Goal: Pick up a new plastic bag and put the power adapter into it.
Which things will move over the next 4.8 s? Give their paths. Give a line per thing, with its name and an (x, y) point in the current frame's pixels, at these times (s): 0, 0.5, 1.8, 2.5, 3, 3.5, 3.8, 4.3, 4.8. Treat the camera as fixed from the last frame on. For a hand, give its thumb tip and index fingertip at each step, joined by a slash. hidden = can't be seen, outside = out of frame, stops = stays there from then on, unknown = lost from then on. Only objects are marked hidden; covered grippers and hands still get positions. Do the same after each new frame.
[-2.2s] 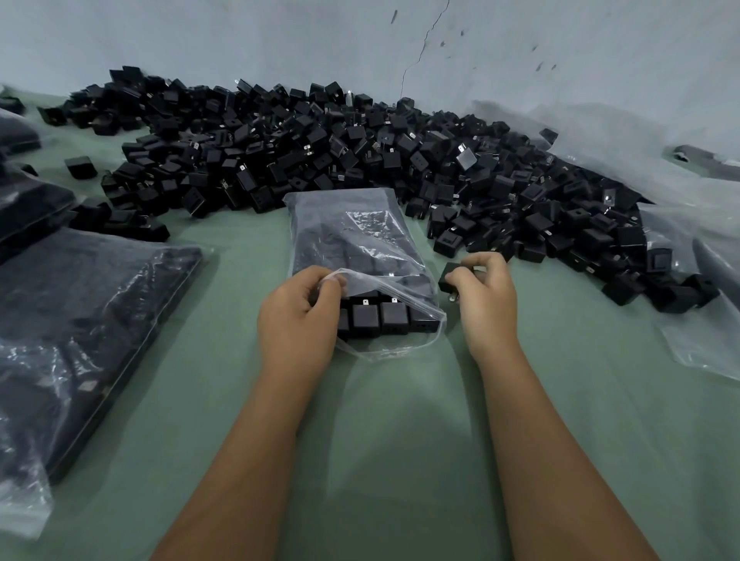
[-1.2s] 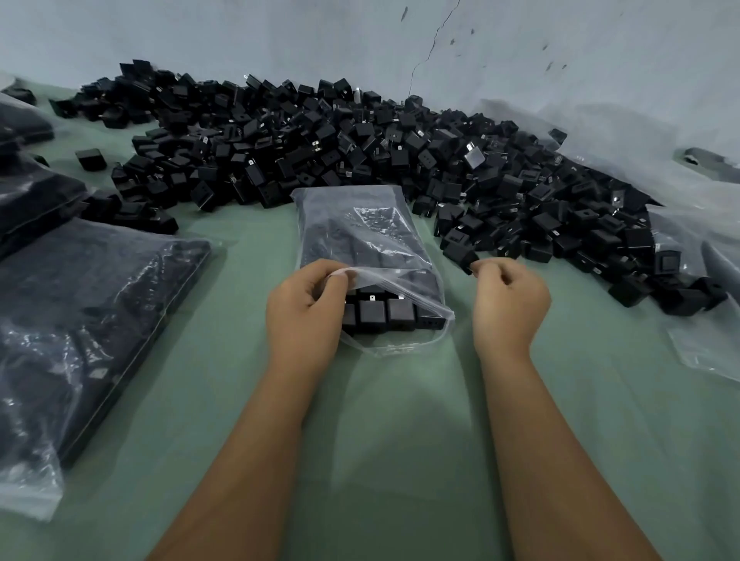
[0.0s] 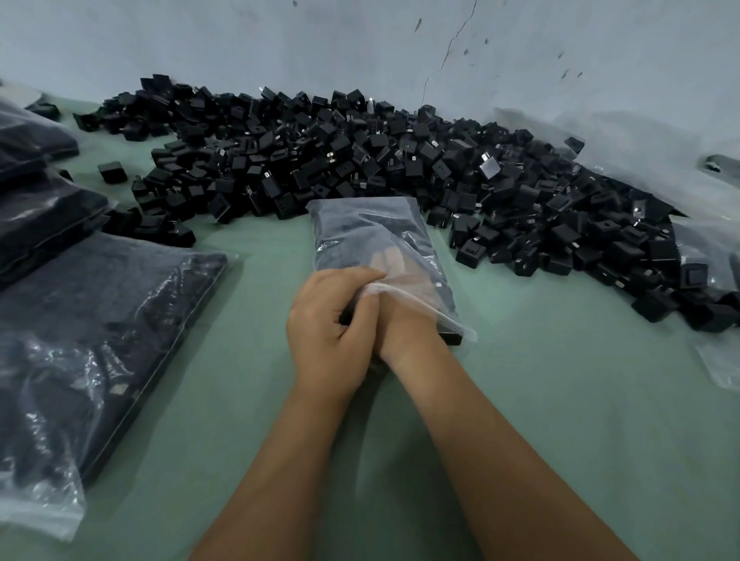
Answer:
black power adapter: hidden hidden (507, 258) (507, 258) (507, 258) (507, 258) (504, 262) (501, 269) (499, 282)
left hand: (364, 284)/(381, 271) (361, 279)/(377, 269) (350, 275)/(366, 263) (363, 287)/(380, 283) (366, 289)/(385, 279) (359, 285)/(377, 285) (362, 288)/(369, 293) stops
right hand: (348, 300)/(341, 308) (370, 314)/(366, 311) (381, 320)/(385, 297) (377, 316)/(372, 295) (365, 310)/(373, 301) (368, 308)/(363, 281) (489, 246)/(473, 235) (504, 277)/(514, 268) (493, 282)/(498, 264)

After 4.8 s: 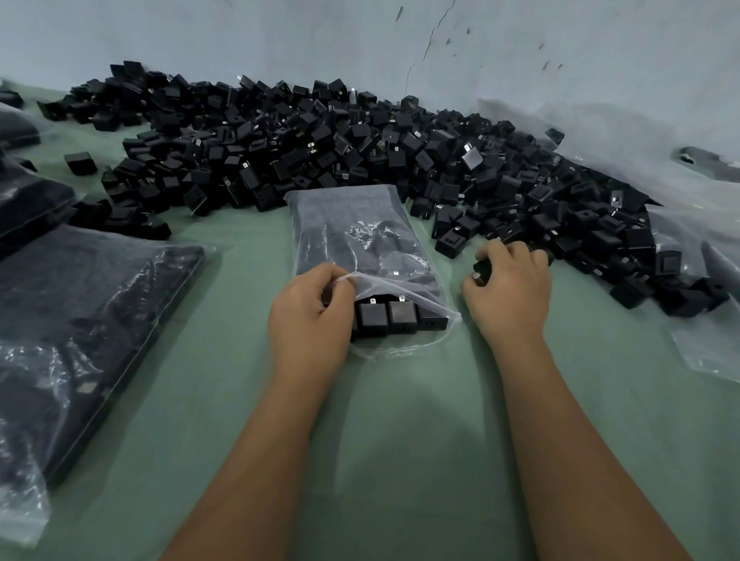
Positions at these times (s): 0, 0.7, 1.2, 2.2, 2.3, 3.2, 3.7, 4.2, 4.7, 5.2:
clear zip bag of adapters: (364, 266) (366, 267) (367, 267) (361, 254) (362, 253) (355, 251) (362, 261) (363, 263) (363, 267) (363, 258)
black power adapter: (482, 272) (480, 287) (468, 289) (374, 283) hidden hidden hidden hidden hidden hidden
black power adapter: (451, 243) (451, 243) (451, 243) (451, 243) (451, 243) (451, 243) (452, 250) (453, 257) (471, 279) (362, 297)
left hand: (342, 281)/(354, 288) (346, 279)/(354, 288) (346, 280)/(354, 290) (356, 273)/(369, 253) (358, 272)/(370, 255) (323, 263)/(343, 256) (331, 270)/(349, 268) (332, 271)/(352, 263) (340, 281)/(355, 278) (333, 272)/(346, 261)
right hand: (476, 272)/(481, 254) (493, 292)/(480, 286) (488, 294)/(484, 309) (364, 283)/(363, 291) (361, 283)/(359, 300) (391, 277)/(387, 287) (426, 224)/(439, 188) (447, 267)/(451, 231) (466, 290)/(480, 269) (374, 324)/(364, 295)

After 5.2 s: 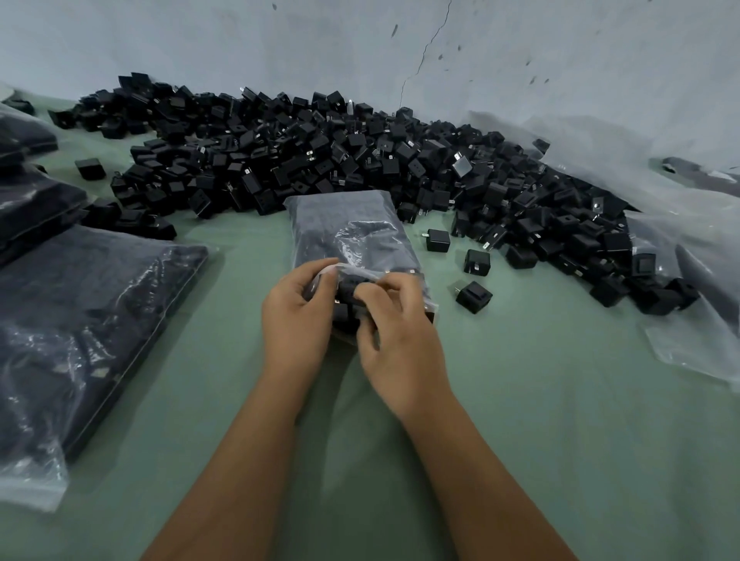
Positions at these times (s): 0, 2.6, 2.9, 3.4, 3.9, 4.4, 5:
black power adapter: (473, 297) (473, 297) (473, 297) (463, 271) (362, 295) hidden hidden
left hand: (329, 269)/(341, 259) (337, 276)/(350, 259) (334, 277)/(349, 267) (337, 269)/(342, 252) (336, 282)/(335, 248) stops
right hand: (366, 317)/(357, 289) (340, 298)/(334, 291) (388, 287)/(383, 294) (456, 282)/(463, 253) (364, 304)/(366, 282) (351, 291)/(350, 294) (339, 294)/(332, 289)

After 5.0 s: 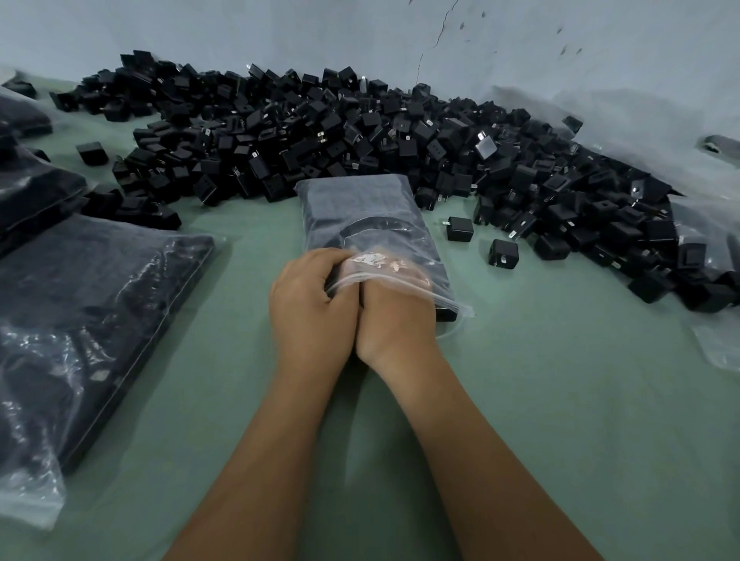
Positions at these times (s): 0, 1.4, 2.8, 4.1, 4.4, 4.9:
black power adapter: (503, 253) (454, 297) (377, 288) (379, 283) (381, 285) hidden
left hand: (346, 277)/(354, 251) (360, 269)/(373, 258) (354, 266)/(371, 266) (364, 267)/(376, 261) stops
right hand: (354, 289)/(346, 283) (448, 277)/(444, 289) (391, 321)/(389, 300) (371, 297)/(388, 271) (368, 303)/(388, 276) (360, 300)/(369, 281)

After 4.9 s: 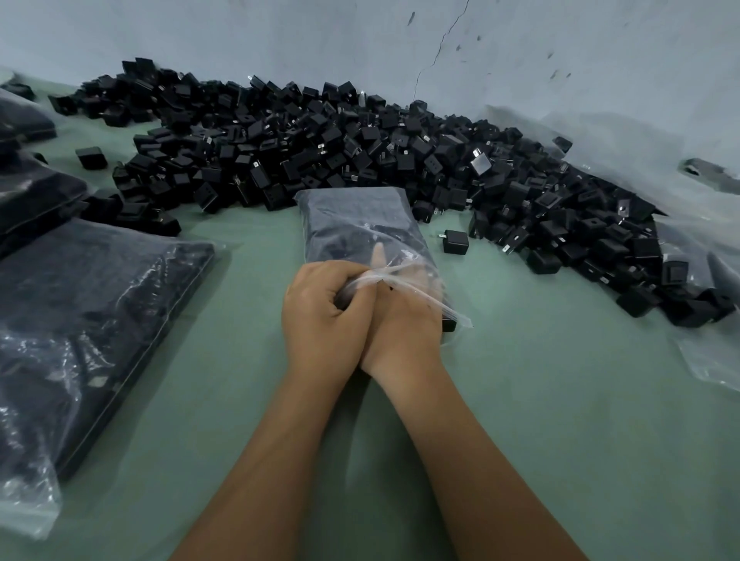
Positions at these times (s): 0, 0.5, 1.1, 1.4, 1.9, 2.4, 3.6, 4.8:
clear zip bag of adapters: (370, 254) (366, 256) (374, 279) stops
left hand: (365, 278)/(374, 274) (362, 278)/(374, 273) (320, 325)/(328, 280) (286, 344)/(315, 337) (298, 344)/(310, 337) (339, 362)/(347, 343) (343, 342)/(348, 339) (315, 352)/(314, 354)
right hand: (358, 310)/(367, 290) (351, 304)/(356, 270) (478, 337)/(471, 308) (457, 336)/(449, 335) (466, 338)/(461, 337) (453, 343)/(453, 346) (428, 339)/(418, 335) (425, 332)/(425, 332)

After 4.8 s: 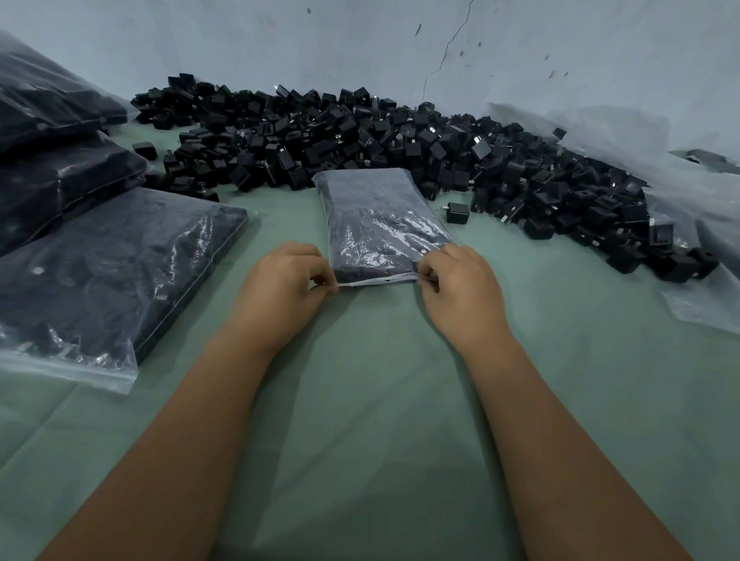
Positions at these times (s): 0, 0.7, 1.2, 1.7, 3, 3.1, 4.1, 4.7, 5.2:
left hand: (333, 287)/(332, 287) (332, 278)/(329, 276) (338, 286)/(337, 281) (339, 280)/(335, 279) (345, 269)/(338, 272) (346, 272)/(338, 274) (350, 286)/(349, 287) (354, 288)/(356, 288) (357, 277)/(353, 278)
right hand: (427, 275)/(428, 276) (417, 276)/(417, 277) (416, 280)/(418, 281) (388, 276)/(378, 275) (409, 280)/(398, 273) (412, 281)/(400, 276) (405, 287)/(391, 285) (401, 292)/(390, 288) (390, 282)/(382, 282)

